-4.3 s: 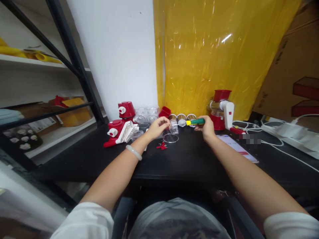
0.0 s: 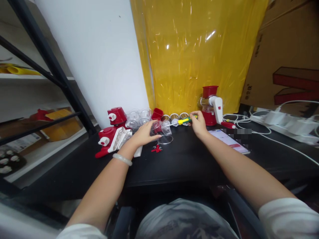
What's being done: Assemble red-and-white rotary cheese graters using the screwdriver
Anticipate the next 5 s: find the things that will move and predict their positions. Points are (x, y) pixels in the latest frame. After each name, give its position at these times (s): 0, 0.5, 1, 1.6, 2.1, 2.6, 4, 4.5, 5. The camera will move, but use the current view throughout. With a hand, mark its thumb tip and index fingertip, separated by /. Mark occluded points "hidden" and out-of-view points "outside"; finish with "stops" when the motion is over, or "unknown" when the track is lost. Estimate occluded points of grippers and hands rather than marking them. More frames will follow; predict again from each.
right hand: (190, 114)/(192, 114) (189, 111)/(191, 116) (192, 114)/(191, 115) (194, 112)/(190, 115) (194, 109)/(190, 116) (191, 111)/(190, 116) (194, 109)/(192, 116) (192, 115)/(190, 114) (194, 111)/(190, 114)

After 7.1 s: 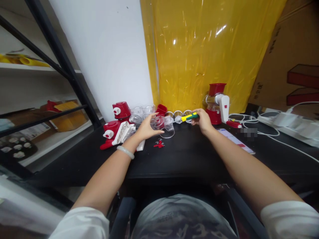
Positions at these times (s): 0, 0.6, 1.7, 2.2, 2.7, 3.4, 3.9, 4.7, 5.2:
green and yellow screwdriver: (186, 118) (186, 118) (187, 118) (194, 116) (188, 124) (186, 128) (188, 126) stops
clear plastic grater housing: (164, 125) (165, 125) (165, 126) (165, 126) (165, 127) (165, 127) (163, 125) (178, 113) (179, 99)
red grater base with white knob: (121, 110) (121, 110) (121, 110) (121, 110) (121, 110) (122, 112) (119, 109) (140, 109) (169, 125)
left hand: (164, 133)/(158, 114) (164, 133)/(159, 114) (164, 133)/(159, 115) (164, 132)/(160, 115) (160, 127)/(157, 112) (126, 111)/(108, 101) (125, 108)/(108, 100) (141, 110)/(134, 101) (172, 127)/(165, 116)
right hand: (196, 112)/(193, 112) (198, 108)/(193, 113) (197, 107)/(196, 114) (205, 109)/(203, 113) (191, 117)/(194, 120) (190, 130)/(189, 126) (161, 128)/(158, 119) (175, 115)/(172, 104) (180, 94)/(183, 87)

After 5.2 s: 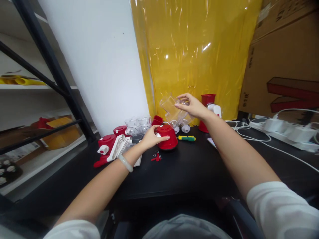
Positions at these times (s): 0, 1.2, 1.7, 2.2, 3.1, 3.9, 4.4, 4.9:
clear plastic grater housing: (174, 110) (172, 118) (179, 112) (171, 125) (162, 130) (155, 127) (160, 130) (165, 136)
red grater base with white knob: (166, 137) (173, 144) (141, 123) (104, 133) stops
left hand: (169, 139)/(162, 127) (178, 146)/(168, 133) (144, 124)/(135, 116) (110, 132)/(100, 127) (163, 141)/(160, 114) (153, 132)/(145, 120) (152, 136)/(151, 121) (156, 140)/(159, 128)
right hand: (174, 106)/(177, 99) (174, 109)/(176, 106) (183, 105)/(185, 101) (171, 119)/(174, 114) (160, 136)/(155, 129) (207, 146)/(206, 142) (210, 140)/(209, 142) (210, 141)/(207, 142)

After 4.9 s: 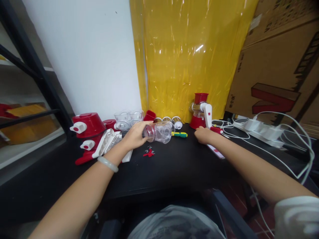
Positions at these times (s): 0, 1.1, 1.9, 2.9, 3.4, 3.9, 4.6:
green and yellow screwdriver: (177, 134) (177, 134) (177, 134) (177, 134) (175, 134) (181, 123) (179, 124)
left hand: (148, 136)/(153, 124) (151, 143)/(154, 127) (153, 138)/(154, 123) (160, 139)/(159, 139) (156, 135)/(157, 138) stops
right hand: (200, 138)/(197, 139) (179, 134)/(177, 133) (167, 129)/(166, 124) (169, 123)/(169, 126) (175, 138)/(176, 135) (181, 119)/(184, 119) (187, 113)/(187, 119)

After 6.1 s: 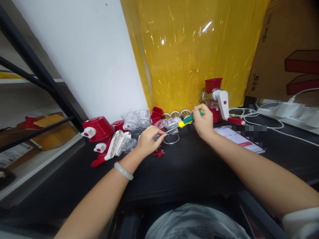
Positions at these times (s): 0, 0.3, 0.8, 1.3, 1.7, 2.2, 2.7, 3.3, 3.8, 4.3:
green and yellow screwdriver: (185, 121) (185, 122) (199, 112) (203, 109) (202, 108) (199, 109) (198, 110) (196, 111) (195, 111) (188, 115)
clear plastic grater housing: (168, 131) (169, 131) (168, 131) (166, 130) (164, 125) (162, 122) (163, 123) (165, 124) (166, 124) (163, 128)
left hand: (166, 135)/(164, 136) (167, 136)/(164, 135) (164, 138)/(156, 119) (162, 140)/(160, 119) (156, 130)/(160, 122) (153, 130)/(158, 120) (152, 130)/(157, 120) (155, 130)/(160, 121) (155, 131)/(161, 121) (159, 135)/(158, 119)
right hand: (194, 108)/(195, 113) (194, 108)/(194, 114) (212, 99)/(210, 105) (217, 100)/(215, 105) (217, 98)/(214, 103) (212, 98)/(211, 104) (212, 98)/(210, 104) (210, 99)/(207, 105) (207, 99)/(205, 106) (198, 109)/(198, 109)

